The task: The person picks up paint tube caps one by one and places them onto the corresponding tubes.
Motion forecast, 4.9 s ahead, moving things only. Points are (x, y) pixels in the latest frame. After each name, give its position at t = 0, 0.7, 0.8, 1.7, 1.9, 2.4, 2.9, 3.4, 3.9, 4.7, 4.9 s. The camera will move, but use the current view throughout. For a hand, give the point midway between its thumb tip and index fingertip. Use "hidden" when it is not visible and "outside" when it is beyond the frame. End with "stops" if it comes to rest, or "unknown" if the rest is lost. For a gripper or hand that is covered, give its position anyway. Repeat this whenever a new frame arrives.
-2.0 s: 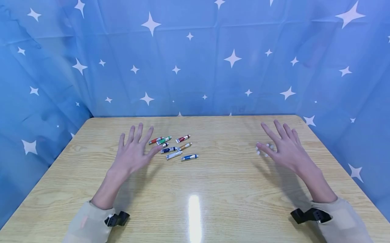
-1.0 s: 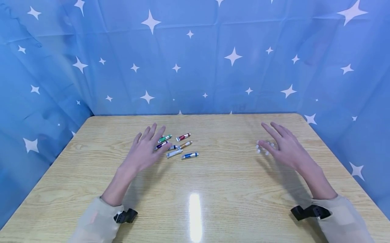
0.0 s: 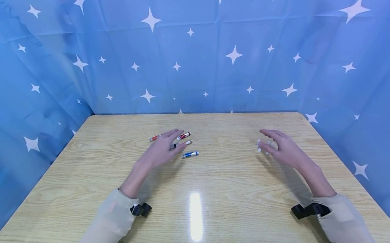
blue paint tube: (191, 155) (191, 155) (191, 155) (194, 154) (194, 155) (194, 157) (196, 156) (197, 152) (200, 151) (210, 152) (213, 155)
small white cap: (259, 150) (259, 150) (259, 150) (259, 151) (260, 151) (260, 153) (255, 152) (250, 150) (244, 149) (235, 152) (232, 152)
left hand: (190, 138) (197, 145) (198, 146) (198, 156) (197, 157) (197, 159) (199, 158) (201, 155) (204, 154) (213, 156) (216, 158)
right hand: (265, 138) (264, 147) (264, 148) (264, 153) (264, 154) (264, 155) (260, 151) (255, 150) (250, 150) (241, 154) (238, 155)

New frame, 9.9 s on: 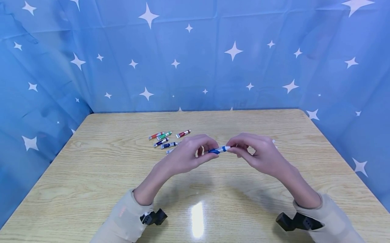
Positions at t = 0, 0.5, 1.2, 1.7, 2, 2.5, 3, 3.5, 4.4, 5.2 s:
blue paint tube: (217, 150) (218, 151) (217, 148) (215, 146) (212, 142) (201, 140) (194, 142) (191, 145) (183, 151) (183, 156)
small white cap: (228, 148) (227, 147) (226, 146) (225, 145) (223, 140) (211, 137) (203, 139) (199, 142) (189, 149) (188, 154)
left hand: (222, 154) (223, 155) (224, 151) (222, 148) (218, 145) (207, 143) (200, 146) (195, 148) (187, 155) (186, 159)
right hand: (234, 150) (235, 151) (234, 148) (233, 147) (234, 146) (236, 143) (240, 143) (244, 140) (248, 139) (249, 138)

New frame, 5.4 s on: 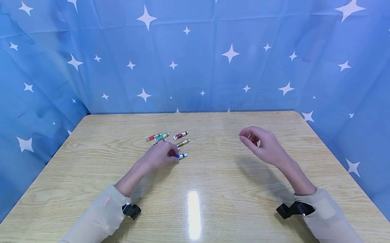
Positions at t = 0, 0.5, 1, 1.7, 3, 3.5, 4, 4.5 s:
white paint tube: (173, 150) (173, 150) (173, 150) (173, 150) (177, 149) (178, 146) (181, 145) (185, 145)
small white cap: hidden hidden hidden (264, 151) (263, 150) (258, 144) (254, 140) (248, 139)
left hand: (183, 160) (181, 151) (180, 149) (179, 151) (180, 151) (183, 149) (185, 148) (189, 148)
right hand: (246, 138) (249, 136) (255, 133) (263, 142) (268, 149) (264, 144) (259, 140) (254, 140)

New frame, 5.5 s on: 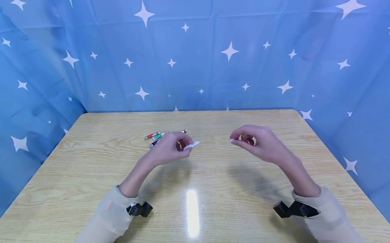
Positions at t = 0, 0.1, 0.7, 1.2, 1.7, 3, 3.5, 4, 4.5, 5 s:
white paint tube: (191, 145) (192, 145) (196, 148) (200, 150) (201, 151) stops
small white cap: (232, 140) (230, 141) (219, 145) (214, 146) (212, 148) stops
left hand: (196, 149) (197, 149) (202, 152) (205, 153) (206, 155) (209, 154) stops
right hand: (238, 142) (237, 143) (226, 147) (220, 148) (218, 150) (218, 151) (222, 144) (220, 149) (219, 149) (222, 153)

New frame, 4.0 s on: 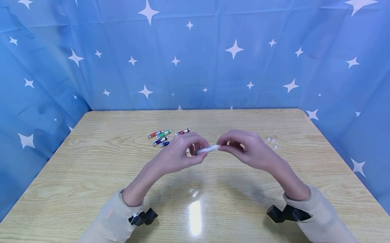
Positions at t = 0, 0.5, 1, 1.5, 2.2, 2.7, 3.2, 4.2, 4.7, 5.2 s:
white paint tube: (206, 149) (206, 150) (207, 151) (207, 150) (207, 150) (207, 151) (207, 151) (205, 146) (200, 144) (193, 143)
small white cap: (217, 146) (216, 147) (216, 149) (217, 146) (217, 147) (217, 148) (216, 149) (213, 144) (206, 141) (199, 142)
left hand: (212, 153) (212, 153) (214, 154) (212, 153) (212, 153) (213, 155) (214, 153) (211, 148) (203, 147) (197, 147)

